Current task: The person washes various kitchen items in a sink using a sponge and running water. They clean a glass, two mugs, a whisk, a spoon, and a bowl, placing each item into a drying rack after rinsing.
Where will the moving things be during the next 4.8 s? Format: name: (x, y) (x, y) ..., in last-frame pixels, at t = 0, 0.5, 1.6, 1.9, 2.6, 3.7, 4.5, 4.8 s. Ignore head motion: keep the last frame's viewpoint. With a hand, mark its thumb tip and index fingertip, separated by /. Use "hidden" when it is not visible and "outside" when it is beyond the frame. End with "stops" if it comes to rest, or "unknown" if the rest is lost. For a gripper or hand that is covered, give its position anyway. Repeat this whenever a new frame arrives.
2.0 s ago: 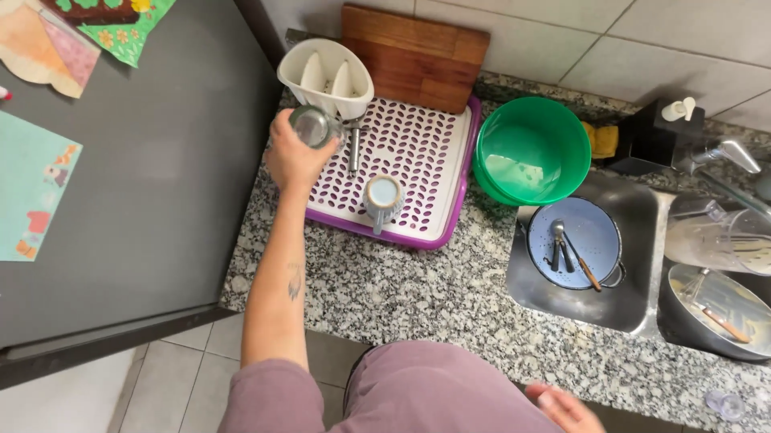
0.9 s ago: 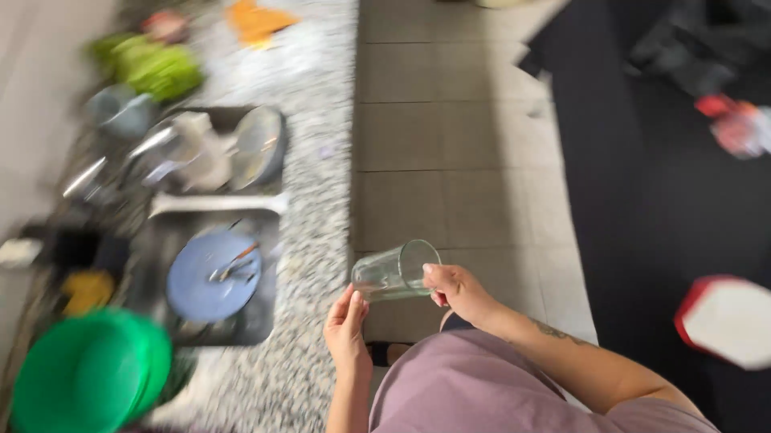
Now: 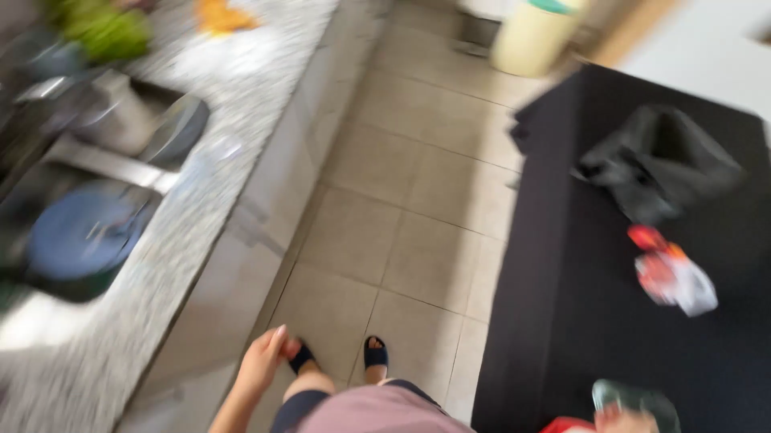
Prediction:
ribbed light blue mug: outside outside outside outside outside (5, 179) (4, 188) (11, 197)
chrome swivel faucet: (30, 106) (30, 106) (30, 106) (30, 106) (30, 106) outside outside outside
left hand: (285, 328)/(286, 352) (218, 427)/(212, 404) outside outside outside outside (7, 171)/outside (32, 199)/(1, 197)
right hand: (600, 409)/(606, 424) (425, 349)/(427, 354) outside outside (26, 120)/outside outside outside (3, 203)/outside

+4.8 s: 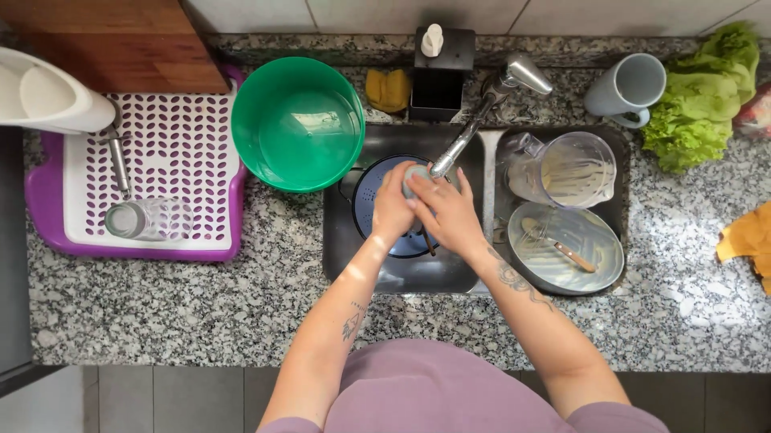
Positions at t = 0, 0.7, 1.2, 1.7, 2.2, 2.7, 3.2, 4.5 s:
ribbed light blue mug: (418, 183) (416, 184) (395, 205) (403, 211) (403, 211) (403, 211) (400, 209) (409, 197)
yellow sponge: (388, 89) (388, 89) (388, 89) (385, 94) (436, 80) (508, 115) (416, 158) (424, 180)
left hand: (423, 199)/(414, 165) (431, 200)/(418, 163) (405, 219)/(385, 186) (385, 172)/(380, 152) (410, 49)/(432, 32) (380, 169)/(403, 139) (403, 230)/(377, 196) (411, 198)/(380, 207)
right hand: (411, 202)/(407, 182) (432, 201)/(429, 191) (388, 116)/(392, 107) (394, 113)/(374, 59) (438, 66)/(452, 62) (509, 106)/(540, 94) (409, 142)/(397, 152) (428, 184)/(435, 183)

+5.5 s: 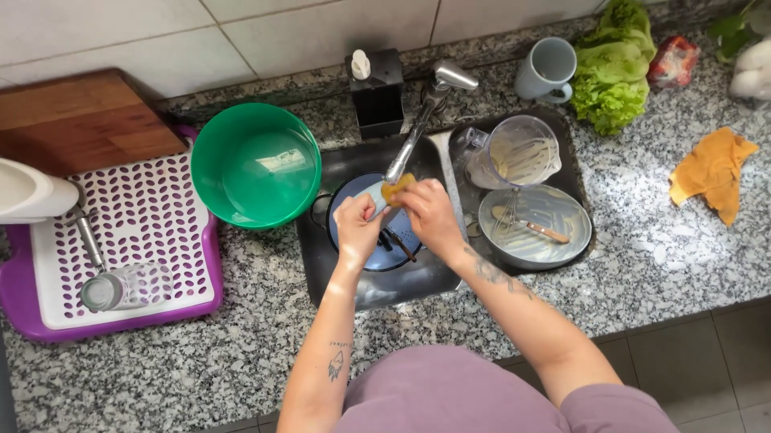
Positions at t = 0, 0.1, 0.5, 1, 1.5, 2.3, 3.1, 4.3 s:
ribbed light blue mug: (377, 197) (374, 197) (361, 192) (372, 204) (383, 206) (377, 202) (375, 192) (375, 195)
yellow sponge: (398, 188) (398, 189) (401, 203) (396, 193) (405, 189) (408, 198) (411, 205) (384, 216)
left hand: (389, 210)/(367, 223) (390, 209)/(365, 223) (371, 204)/(351, 221) (393, 217)/(369, 230) (394, 221)/(371, 228) (397, 216)/(373, 224) (387, 212)/(355, 187) (364, 188)/(377, 196)
right hand: (402, 198)/(395, 201) (404, 195)/(396, 199) (408, 210)/(399, 211) (394, 186)/(396, 177) (396, 180)/(390, 186) (397, 199)/(396, 178) (393, 191)/(397, 178) (381, 200)/(385, 184)

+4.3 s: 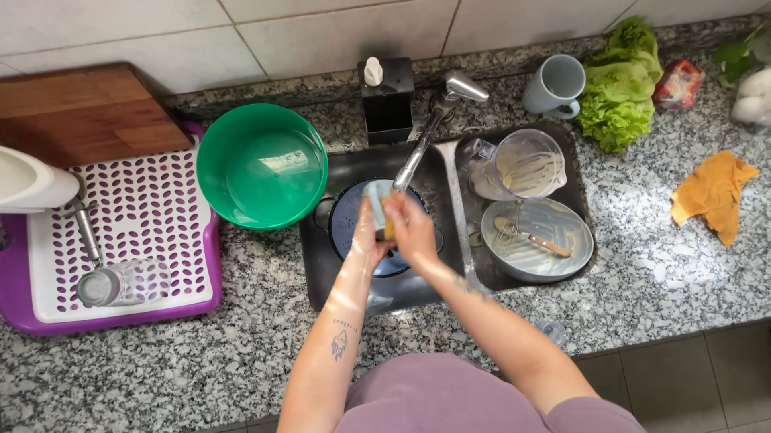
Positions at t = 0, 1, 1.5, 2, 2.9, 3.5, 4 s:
ribbed light blue mug: (378, 202) (388, 210) (389, 218) (395, 218) (385, 206) (383, 200) (397, 202)
yellow sponge: (389, 224) (394, 200) hidden hidden hidden (414, 212) hidden
left hand: (368, 194)/(381, 203) (420, 229)/(378, 191) (406, 241)/(373, 192) (396, 242)/(382, 206) (372, 187)/(388, 204) (359, 174)/(368, 188) (396, 170)/(394, 185)
right hand: (386, 208)/(391, 192) (371, 190)/(392, 203) (367, 184)/(382, 204) (362, 198)/(376, 204) (391, 185)/(389, 170) (394, 217)/(413, 179) (386, 226)/(389, 207)

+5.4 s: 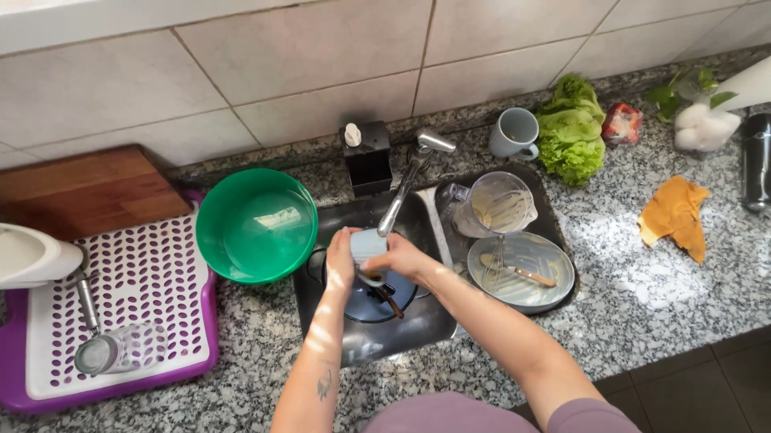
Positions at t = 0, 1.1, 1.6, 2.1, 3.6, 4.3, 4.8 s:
ribbed light blue mug: (369, 248) (378, 237) (378, 232) (392, 257) (128, 274) stops
smooth light blue mug: (513, 133) (513, 133) (513, 133) (513, 133) (515, 125) (345, 310) (348, 269)
yellow sponge: hidden hidden hidden hidden (383, 256) (363, 268) (381, 250)
left hand: (345, 228)/(359, 231) (343, 237)/(365, 246) (334, 257)/(365, 252) (392, 282)/(364, 250) (135, 249)/(126, 255) (314, 295)/(341, 292) (313, 256)/(353, 254)
right hand: (358, 270)/(357, 250) (365, 260)/(375, 258) (365, 270)/(368, 255) (402, 292)/(400, 272) (527, 142)/(535, 147) (376, 266)/(377, 260) (381, 247)/(388, 235)

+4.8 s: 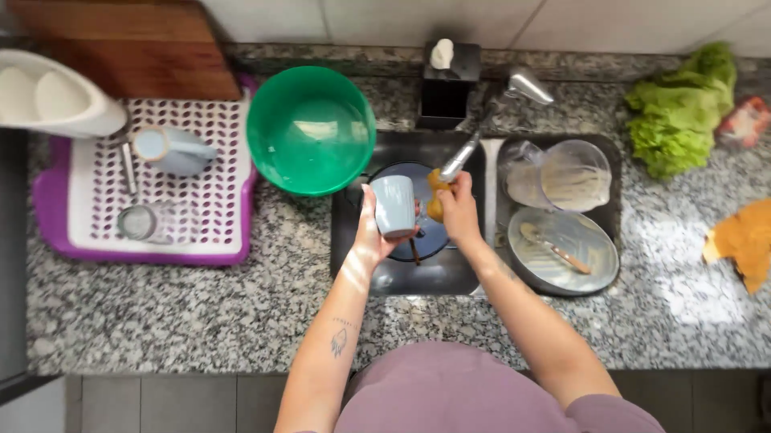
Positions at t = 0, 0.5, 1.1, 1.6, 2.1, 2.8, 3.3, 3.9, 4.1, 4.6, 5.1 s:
smooth light blue mug: (394, 204) (421, 195) (416, 212) (415, 206) (416, 211) (418, 205) (423, 215) (421, 218) (421, 202) (410, 190) (419, 196)
yellow sponge: (437, 195) (434, 195) (441, 201) (441, 198) (443, 199) (439, 206) (436, 211) (428, 203) (425, 200) (417, 192) (448, 199)
left hand: (364, 183)/(403, 190) (416, 158)/(410, 172) (422, 190)/(418, 205) (414, 185)/(420, 202) (410, 192)/(422, 204) (436, 222)/(396, 180) (412, 246)/(421, 196) (453, 216)/(425, 187) (449, 227)/(417, 177) (401, 157)/(417, 172) (409, 175)/(424, 192)
right hand: (434, 192)/(444, 180) (432, 169)/(443, 171) (436, 175)/(432, 192) (429, 170)/(428, 191) (430, 176)/(427, 186) (435, 182)/(430, 191) (417, 172)/(416, 202) (411, 170)/(425, 196) (410, 170)/(418, 194) (413, 193)/(406, 176) (449, 205)/(442, 199)

